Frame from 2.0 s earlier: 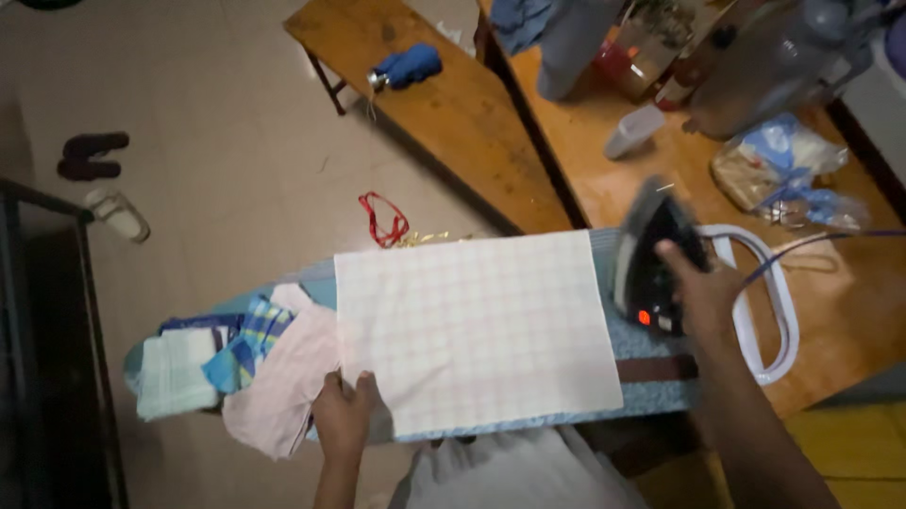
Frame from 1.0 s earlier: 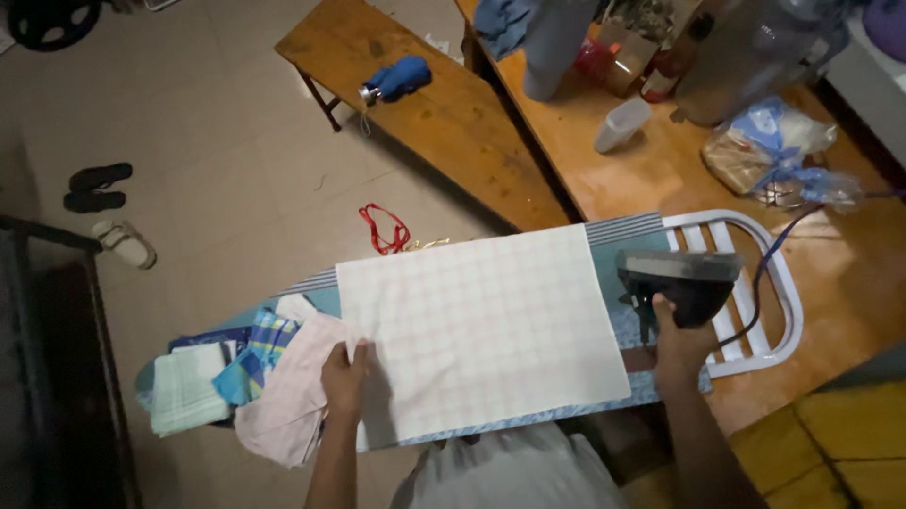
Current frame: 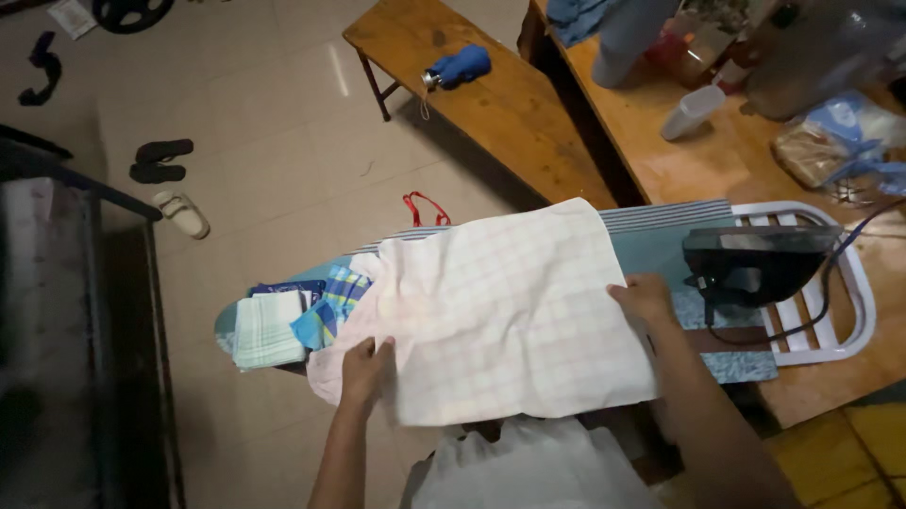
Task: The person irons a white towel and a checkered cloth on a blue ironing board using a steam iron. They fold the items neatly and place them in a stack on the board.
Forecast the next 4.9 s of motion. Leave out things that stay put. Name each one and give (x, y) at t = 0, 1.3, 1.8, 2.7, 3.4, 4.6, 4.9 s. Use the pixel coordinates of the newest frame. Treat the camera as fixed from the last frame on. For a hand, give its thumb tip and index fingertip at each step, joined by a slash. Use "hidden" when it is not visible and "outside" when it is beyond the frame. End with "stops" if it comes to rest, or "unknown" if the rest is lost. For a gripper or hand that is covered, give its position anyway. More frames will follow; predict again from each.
white checkered cloth: (512, 317) (542, 358) (545, 364) (551, 361) (548, 337) (481, 324) (478, 324)
left hand: (391, 338)/(384, 360) (425, 365)/(428, 350) (416, 377)/(419, 339) (430, 346)/(421, 328) (479, 322)/(482, 294) (429, 317)/(416, 290) (481, 349)/(483, 311)
right hand: (608, 288)/(620, 293) (676, 367)/(679, 371) (682, 382)/(687, 385) (684, 364)/(693, 366) (679, 346)/(690, 350) (506, 372)/(508, 330) (518, 392)/(514, 349)

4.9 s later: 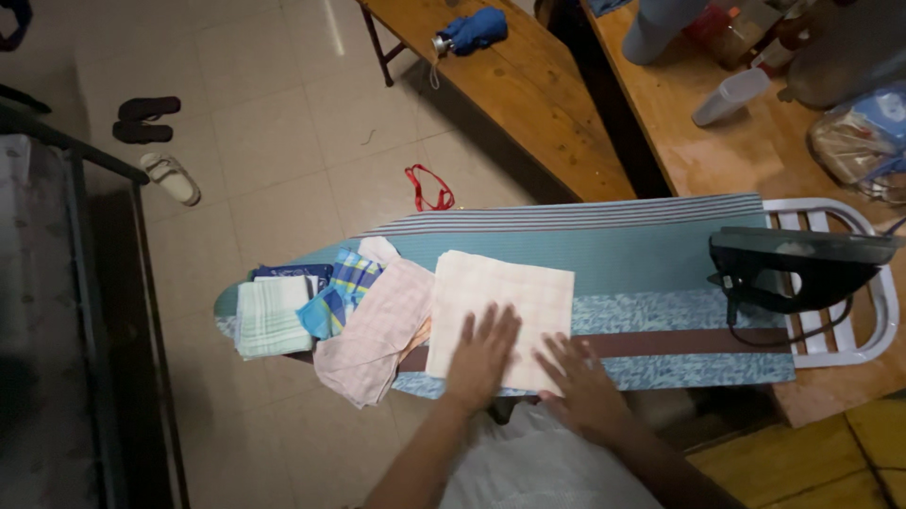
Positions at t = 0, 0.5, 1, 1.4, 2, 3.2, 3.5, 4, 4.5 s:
white checkered cloth: (501, 320) (502, 322) (510, 291) (551, 316) (554, 306) (554, 301) (574, 289) (546, 311) (546, 311)
left hand: (504, 347)/(509, 308) (508, 392)/(486, 346) (471, 316)/(462, 291) (514, 387)/(520, 375) (503, 329)/(496, 329) (562, 297)/(568, 255) (553, 302)/(560, 286) (524, 333)/(517, 330) (517, 293)/(511, 294)
right hand: (539, 392)/(537, 347) (507, 290)/(507, 253) (531, 275)/(520, 257) (610, 348)/(600, 331) (604, 293)/(610, 295) (581, 292)/(585, 272) (616, 309)/(616, 273) (579, 339)/(578, 342) (570, 303)/(575, 314)

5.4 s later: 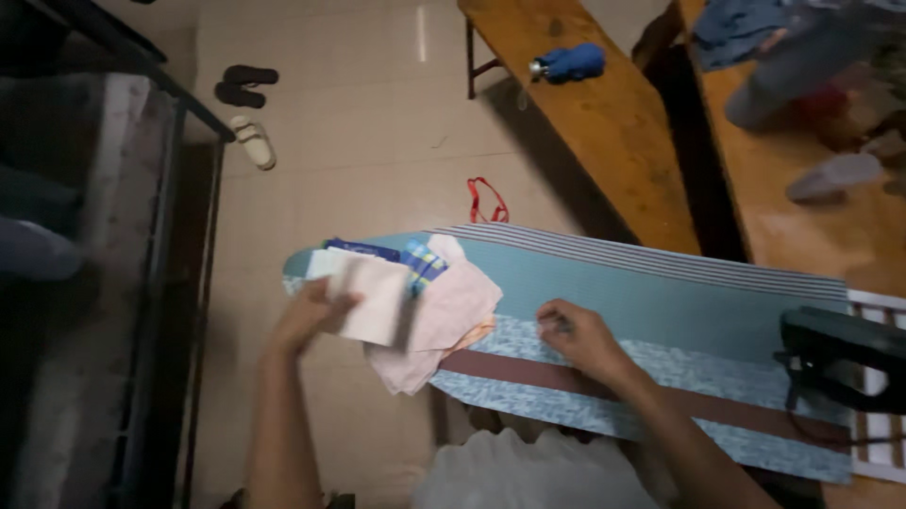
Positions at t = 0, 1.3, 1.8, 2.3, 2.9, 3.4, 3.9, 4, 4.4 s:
white checkered cloth: (368, 300) (317, 283) stops
pale pink cloth: (446, 311) (462, 408) (530, 419) (574, 451) (527, 382) (536, 331) (585, 360) (586, 357) (603, 366)
left hand: (359, 299)/(360, 289) (474, 343)/(455, 337) (475, 392)/(467, 360) (382, 366)/(391, 348) (442, 272)/(434, 262) (452, 258)/(441, 256) (492, 286)/(488, 278) (486, 280)/(484, 274) (488, 275)/(486, 292)
right hand: (543, 331)/(541, 314) (511, 317)/(509, 304) (650, 400)/(651, 386) (833, 436)/(836, 431) (690, 305)/(689, 297) (643, 351)/(656, 354) (711, 400)/(720, 404) (710, 405)/(723, 408) (770, 410)/(819, 424)

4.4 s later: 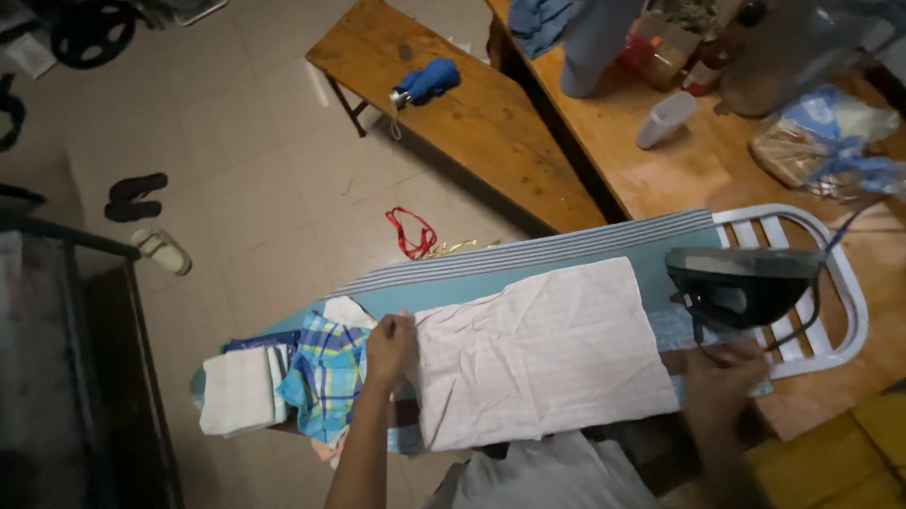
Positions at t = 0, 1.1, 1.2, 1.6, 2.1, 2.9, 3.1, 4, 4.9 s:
black steam iron: (742, 286) (639, 308) (633, 289) (576, 285) (470, 298) (562, 300) (617, 305) (495, 381) (693, 293)
pale pink cloth: (539, 356) (533, 352) (533, 356) (524, 354) (505, 352) (511, 354) (515, 352) (533, 348) (533, 363)
left hand: (407, 313)/(413, 328) (410, 308)/(408, 310) (410, 307)/(406, 310) (401, 307)/(396, 307) (365, 309)/(366, 304) (406, 393)/(393, 403) (417, 388)/(401, 395) (407, 392)/(397, 392) (416, 393)/(410, 377)
right hand: (689, 344)/(734, 340) (618, 308)/(646, 293) (619, 293)/(646, 277) (561, 303)/(582, 277) (448, 316)/(470, 280) (533, 298)/(551, 274) (596, 293)/(624, 285) (457, 398)/(487, 380) (626, 285)/(647, 246)

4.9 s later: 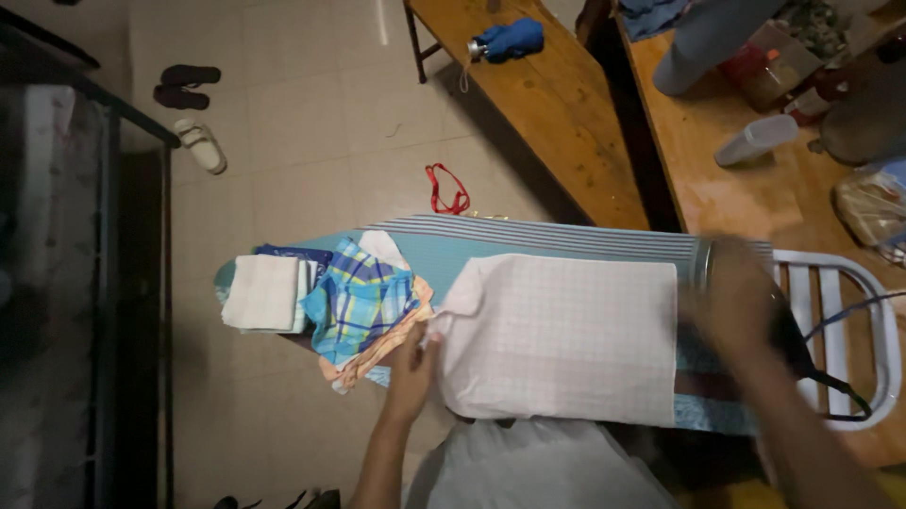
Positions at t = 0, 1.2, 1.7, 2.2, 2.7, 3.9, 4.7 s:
black steam iron: (747, 311) (765, 305) (765, 305) (745, 290) (710, 342) (564, 247) (657, 267)
pale pink cloth: (558, 339) (563, 423) (534, 330) (531, 314) (531, 320) (518, 313) (516, 317)
left hand: (435, 338)/(432, 321) (397, 319)/(390, 308) (449, 241)/(440, 231) (434, 243)/(419, 234) (421, 239)/(399, 246) (394, 221)/(394, 228) (392, 223)/(393, 227)
right hand: (675, 287)/(709, 254) (747, 375)/(749, 379) (673, 242)/(669, 241) (740, 299)/(780, 282) (710, 319)/(735, 352) (535, 262)/(575, 256) (648, 262)/(673, 243)

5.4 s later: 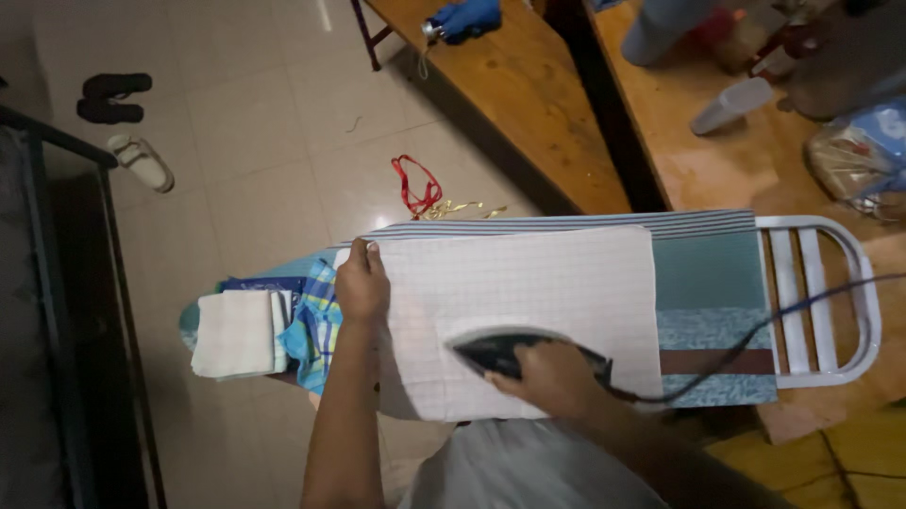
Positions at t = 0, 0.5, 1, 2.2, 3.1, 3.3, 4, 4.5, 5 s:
black steam iron: (527, 362) (684, 331) (773, 309) (773, 309) (758, 288) (749, 285) (648, 287) (646, 240) (578, 366)
pale pink cloth: (512, 324) (514, 326) (550, 346) (583, 402) (540, 316) (538, 318) (539, 318) (528, 315) (530, 307)
left hand: (373, 243)/(373, 246) (377, 243)/(375, 246) (474, 277)/(470, 268) (415, 320)/(401, 306) (410, 235)/(385, 222) (404, 246)/(386, 248) (396, 235)/(392, 243) (385, 230)/(386, 238) (385, 230)/(386, 234)
right hand: (490, 383)/(531, 378) (660, 299)/(694, 320) (590, 304)/(611, 237) (737, 288)/(738, 280) (740, 254)/(789, 240) (729, 252)/(761, 278) (603, 305)/(640, 286) (611, 235)/(649, 227) (544, 404)/(575, 388)

